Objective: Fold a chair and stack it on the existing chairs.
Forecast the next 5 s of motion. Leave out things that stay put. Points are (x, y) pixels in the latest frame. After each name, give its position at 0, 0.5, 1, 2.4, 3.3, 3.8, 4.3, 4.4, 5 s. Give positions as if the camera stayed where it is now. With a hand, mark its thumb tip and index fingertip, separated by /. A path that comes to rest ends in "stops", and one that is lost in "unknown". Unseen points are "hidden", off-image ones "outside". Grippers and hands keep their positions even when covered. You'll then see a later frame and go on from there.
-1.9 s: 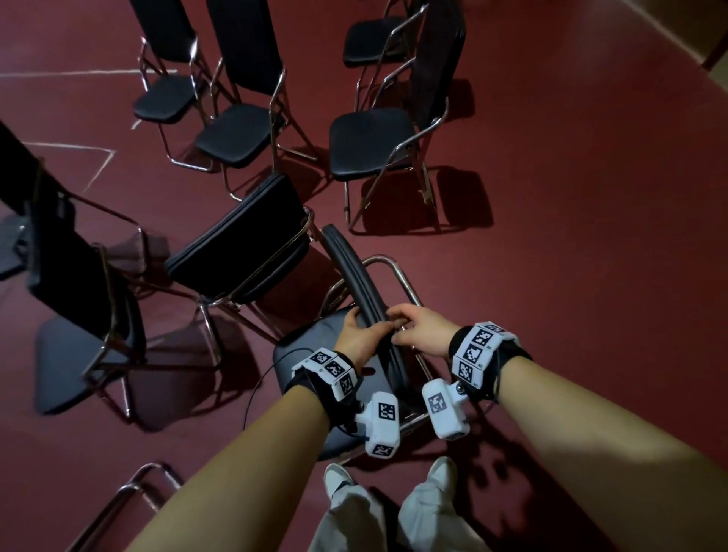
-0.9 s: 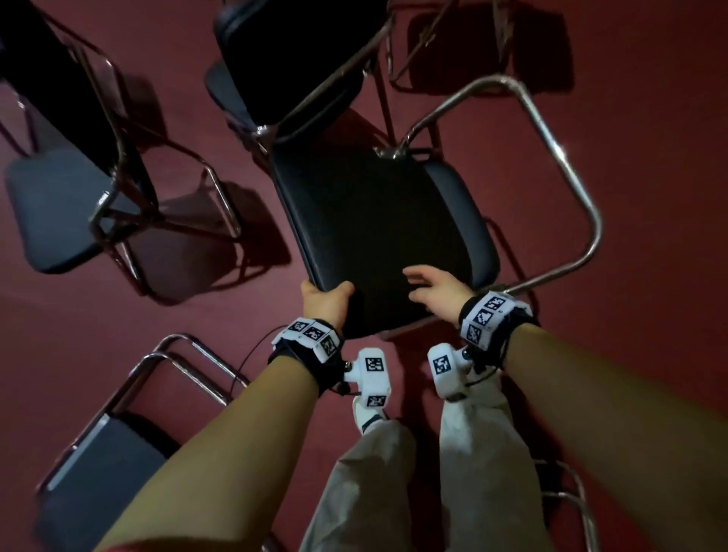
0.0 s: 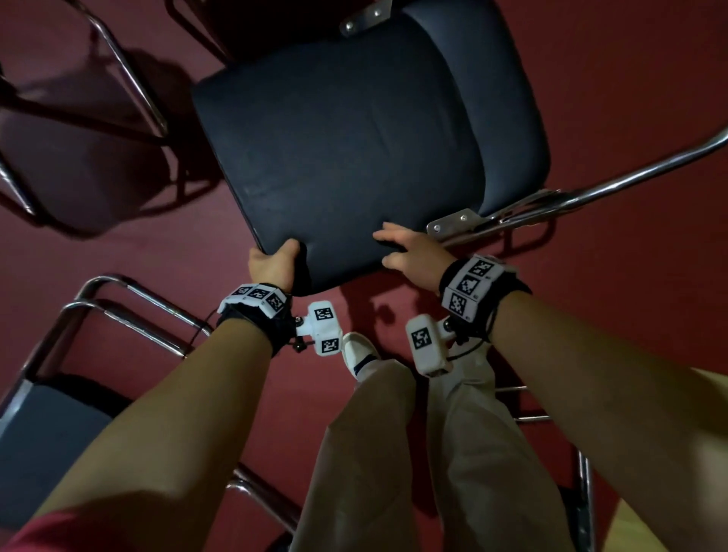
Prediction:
black padded folding chair with chrome frame: (387, 148) (384, 146) (424, 145) (454, 139) (549, 6) outside outside outside outside
left hand: (298, 245)/(280, 244) (298, 245)/(283, 244) (383, 278)/(387, 279) (423, 259)/(411, 251) (463, 164)/(467, 161) (532, 127)/(514, 117) (631, 8)/outside outside outside
right hand: (384, 260)/(375, 235) (383, 266)/(374, 242) (512, 251)/(513, 240) (671, 136)/(695, 121) outside outside outside outside outside

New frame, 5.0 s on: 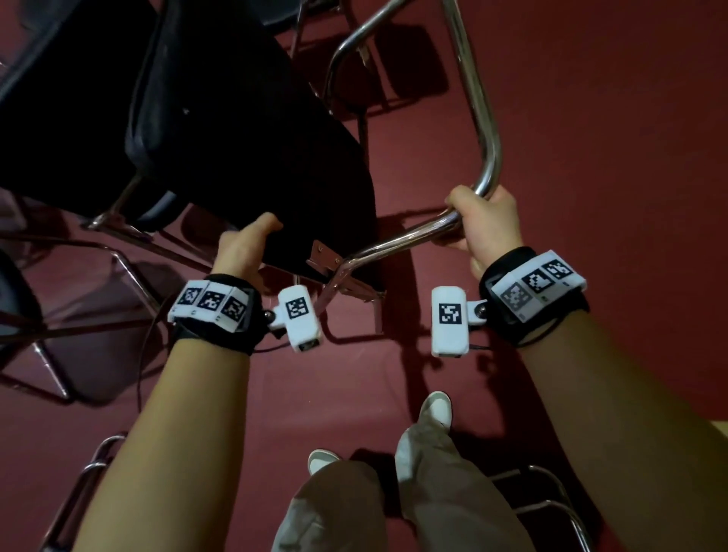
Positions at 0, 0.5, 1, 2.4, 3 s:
black padded folding chair with chrome frame: (287, 154) (323, 135) (362, 96) (438, 102) (518, 127)
left hand: (278, 220)/(266, 232) (311, 184)/(276, 200) (352, 168)/(299, 175) (360, 183)/(355, 177) (407, 244)/(421, 247)
right hand: (449, 199)/(460, 198) (487, 193)/(496, 188) (489, 173)/(500, 173) (471, 86)/(476, 99) (549, 143)/(567, 134)

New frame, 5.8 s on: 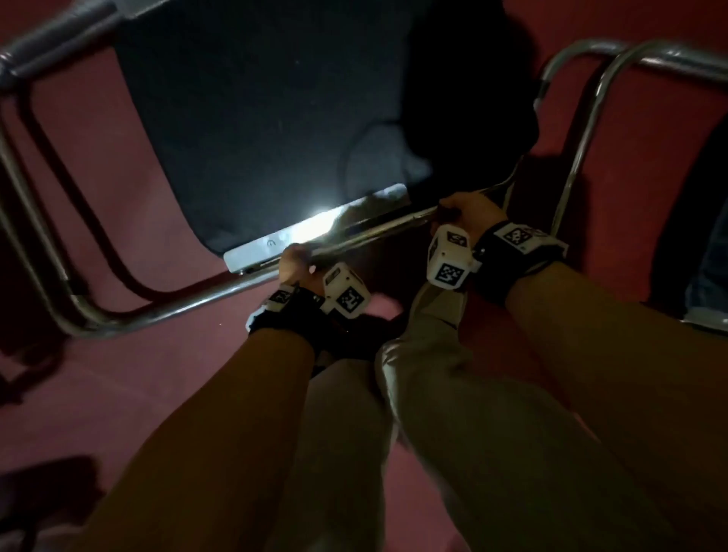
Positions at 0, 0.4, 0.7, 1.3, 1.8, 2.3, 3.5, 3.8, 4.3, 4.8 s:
black padded folding chair with chrome frame: (307, 125) (318, 138) (309, 136) (245, 81) (290, 130) stops
left hand: (321, 243)/(331, 239) (323, 252)/(331, 255) unknown
right hand: (443, 205)/(440, 210) (446, 213)/(443, 214) (436, 220)/(432, 222) (403, 186)/(401, 196) unknown

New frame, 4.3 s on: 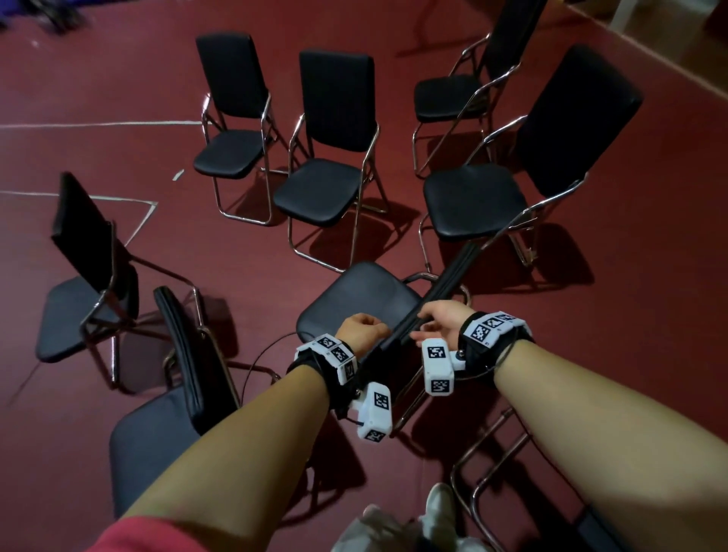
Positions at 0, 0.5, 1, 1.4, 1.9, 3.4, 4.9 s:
black padded folding chair with chrome frame: (392, 313) (376, 298) (358, 307) (360, 311) (369, 322) (354, 317) (365, 311)
left hand: (390, 329)/(382, 327) (353, 300)/(343, 290) (291, 261)/(283, 261) (288, 272)/(274, 261) (288, 284)/(278, 277) (356, 387)/(354, 386) (381, 386)/(381, 379)
right hand: (418, 319)/(417, 319) (384, 275)/(384, 265) (371, 274)/(371, 277) (359, 293)/(357, 296) (339, 309)/(350, 308) (418, 395)/(416, 396) (435, 385)/(426, 386)

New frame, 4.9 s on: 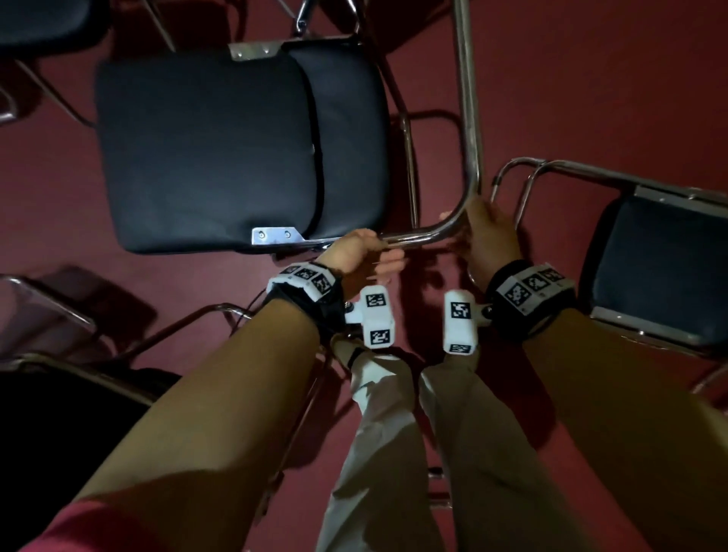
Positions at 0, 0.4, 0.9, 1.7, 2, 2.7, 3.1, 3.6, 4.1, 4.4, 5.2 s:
black padded folding chair with chrome frame: (273, 154) (258, 149) (245, 156) (259, 147) (287, 144) (407, 83) (505, 20) outside outside outside outside
left hand: (383, 251)/(379, 241) (245, 261)/(248, 267) (217, 243)/(213, 242) (228, 237)/(230, 228) (254, 241)/(238, 241) (360, 194)/(352, 192) (443, 132)/(386, 112) (492, 128)/(420, 107) (509, 100)/(454, 54) (497, 111)/(453, 62) (639, 87)/(563, 7)
right hand: (469, 197)/(455, 208) (390, 216)/(384, 232) (394, 222)/(382, 223) (411, 221)/(398, 222) (462, 208)/(448, 217) (559, 223)/(556, 230) (621, 222)/(618, 228) (660, 201)/(663, 204) outside outside outside

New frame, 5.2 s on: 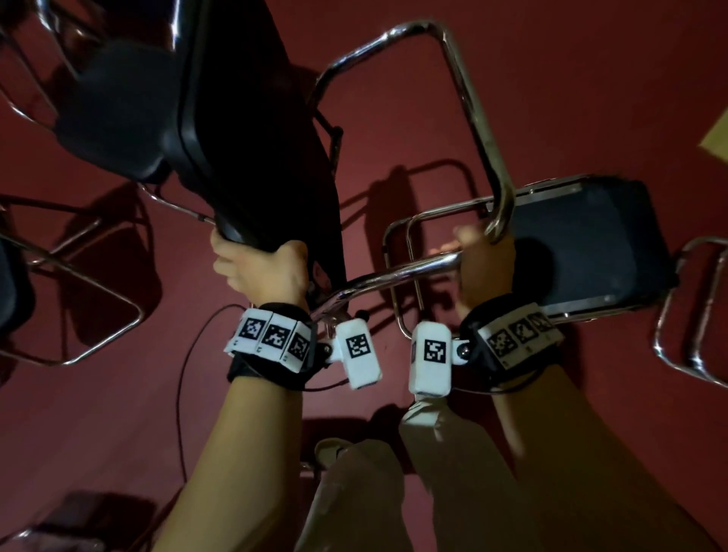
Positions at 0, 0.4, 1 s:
black padded folding chair with chrome frame: (279, 159) (260, 153) (272, 161)
left hand: (289, 249)/(221, 231) (289, 253)/(210, 238) (317, 225)/(227, 214)
right hand: (457, 232)/(467, 225) (409, 204)/(424, 214) (442, 190)/(434, 200)

